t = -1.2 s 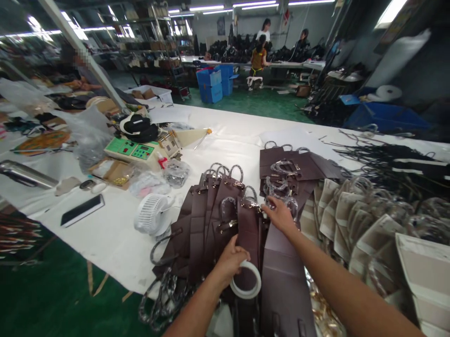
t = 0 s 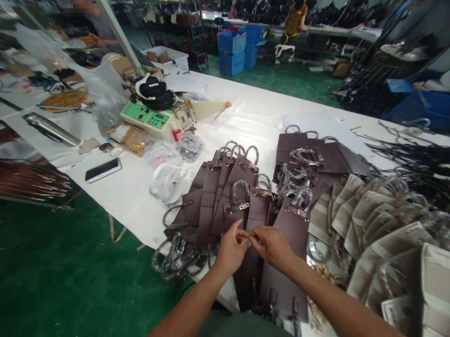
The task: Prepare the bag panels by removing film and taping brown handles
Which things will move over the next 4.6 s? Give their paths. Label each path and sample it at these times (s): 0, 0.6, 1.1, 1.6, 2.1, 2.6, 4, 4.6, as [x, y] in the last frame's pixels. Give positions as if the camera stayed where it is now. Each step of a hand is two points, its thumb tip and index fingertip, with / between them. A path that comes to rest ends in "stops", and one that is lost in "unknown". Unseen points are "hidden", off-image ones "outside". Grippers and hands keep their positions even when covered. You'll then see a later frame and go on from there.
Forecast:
white tape roll: [244, 248] [245, 237] [241, 226] [239, 223] [236, 224] [223, 255] [228, 262] [228, 246]
brown bag panel with handles: [286, 255] [286, 255] [286, 255] [286, 255] [286, 255] [286, 255] hidden [265, 246]
brown bag panel with handles: [255, 257] [255, 257] [255, 257] [255, 257] [255, 257] [255, 257] [255, 257] [260, 245]
left hand: [246, 240]/[242, 219] [251, 227]/[250, 231] [242, 214]/[243, 219] [236, 212]/[237, 216] [234, 212]/[234, 216] [227, 239]/[229, 237] [235, 243]/[232, 251] [233, 226]/[231, 231]
right hand: [252, 238]/[253, 242] [255, 226]/[257, 231] [248, 208]/[249, 212] [245, 204]/[246, 208] [244, 208]/[242, 209] [303, 225]/[311, 226] unknown

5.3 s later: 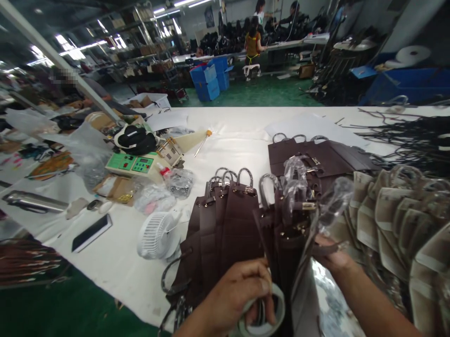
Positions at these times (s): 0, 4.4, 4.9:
right hand: [303, 230]/[294, 227] outside outside

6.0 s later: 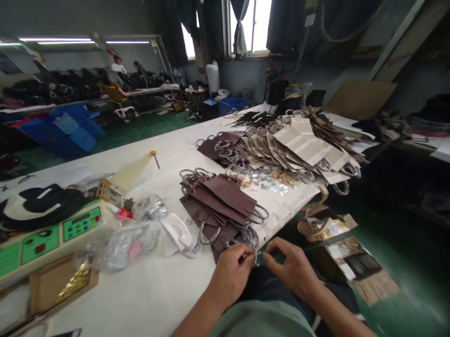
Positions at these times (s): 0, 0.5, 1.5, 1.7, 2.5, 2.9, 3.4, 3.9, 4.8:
white tape roll: [250, 259] [250, 202] [212, 180] [211, 178] [214, 177] [215, 177] [217, 176] [215, 176] [210, 178]
left hand: [255, 257]/[260, 260] [247, 191]/[251, 194] [206, 173]/[209, 176] [206, 173]/[209, 177] [207, 174]/[209, 176] [207, 175]/[208, 176] [208, 174]/[209, 175] [207, 175]/[208, 175] [201, 179]/[202, 179]
right hand: [267, 255]/[268, 257] [250, 190]/[252, 192] [208, 171]/[205, 168] [209, 171]/[206, 167] [231, 162]/[232, 161] [259, 177]/[261, 176] [266, 183]/[264, 181] [264, 173]/[264, 172] [208, 170]/[210, 174]

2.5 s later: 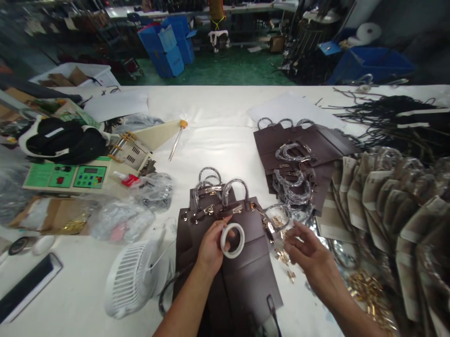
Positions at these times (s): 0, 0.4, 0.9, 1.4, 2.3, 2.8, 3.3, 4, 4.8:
white tape roll: [233, 241] [237, 234] [242, 234] [238, 233] [228, 231] [226, 231] [226, 229] [223, 238] [237, 265]
left hand: [225, 223]/[227, 227] [226, 220]/[227, 222] [229, 221]/[230, 223] [227, 221]/[228, 223] [214, 219]/[215, 222] [214, 220]/[215, 222] [214, 219]/[215, 222] [219, 224]/[221, 227] unknown
right hand: [286, 248]/[291, 228] [321, 282]/[325, 271] [326, 298]/[325, 284] [340, 295]/[342, 282] [238, 206]/[238, 208] stops

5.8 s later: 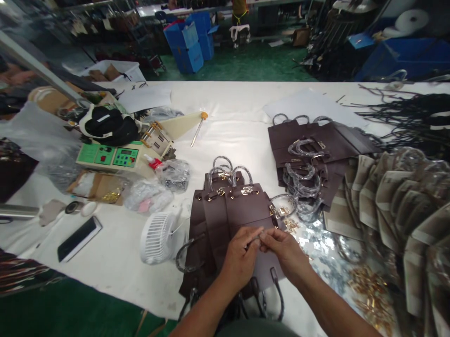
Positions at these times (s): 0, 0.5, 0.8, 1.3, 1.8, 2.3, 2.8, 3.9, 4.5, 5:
white tape roll: [250, 243] [247, 239] [241, 235] [225, 234] [239, 226] [222, 218] [218, 214] [208, 239] [212, 246] [245, 260]
brown bag panel with gold clasp: [253, 229] [253, 229] [253, 229] [249, 239] [255, 237] [255, 237] [255, 237] [259, 250] [269, 266] [313, 265]
brown bag panel with gold clasp: [218, 234] [218, 234] [218, 234] [218, 234] [218, 234] [218, 234] [218, 234] [218, 234] [234, 241] [272, 245]
left hand: [259, 240]/[266, 231] [253, 235]/[257, 240] [251, 233]/[251, 238] [228, 216]/[228, 224] [241, 211]/[242, 216] [219, 205]/[221, 210] [214, 204]/[216, 209] [207, 221]/[208, 230] [216, 240]/[215, 250] [249, 256]/[251, 254]
right hand: [262, 235]/[262, 245] [261, 232]/[261, 224] [256, 233]/[255, 237] [231, 193]/[231, 195] [231, 187]/[232, 190] [222, 191]/[221, 193] [221, 192]/[221, 194] [249, 181]/[252, 182] [252, 187]/[259, 196] [321, 199]/[331, 189]

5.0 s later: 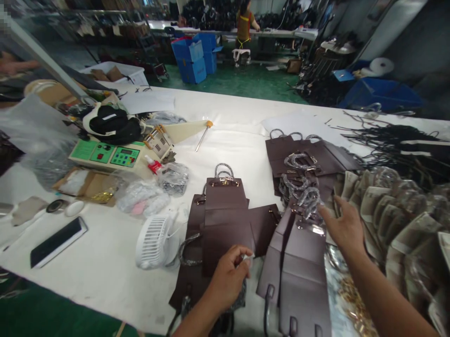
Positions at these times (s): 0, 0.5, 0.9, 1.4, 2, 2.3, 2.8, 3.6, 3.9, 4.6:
white tape roll: [247, 262] [249, 264] [254, 259] [255, 252] [256, 243] [262, 263] outside outside outside outside
strip of white tape: hidden hidden hidden hidden hidden [283, 255] outside outside outside hidden
left hand: [251, 258]/[253, 257] [256, 262]/[259, 263] [258, 260]/[265, 256] [261, 254]/[264, 259] [259, 242]/[268, 234] [271, 264]/[268, 240] outside outside outside outside
right hand: [316, 206]/[325, 199] [260, 263]/[252, 259] [265, 260]/[262, 262] [273, 258]/[273, 264] [262, 241]/[260, 241] [275, 264]/[274, 267] outside outside outside unknown

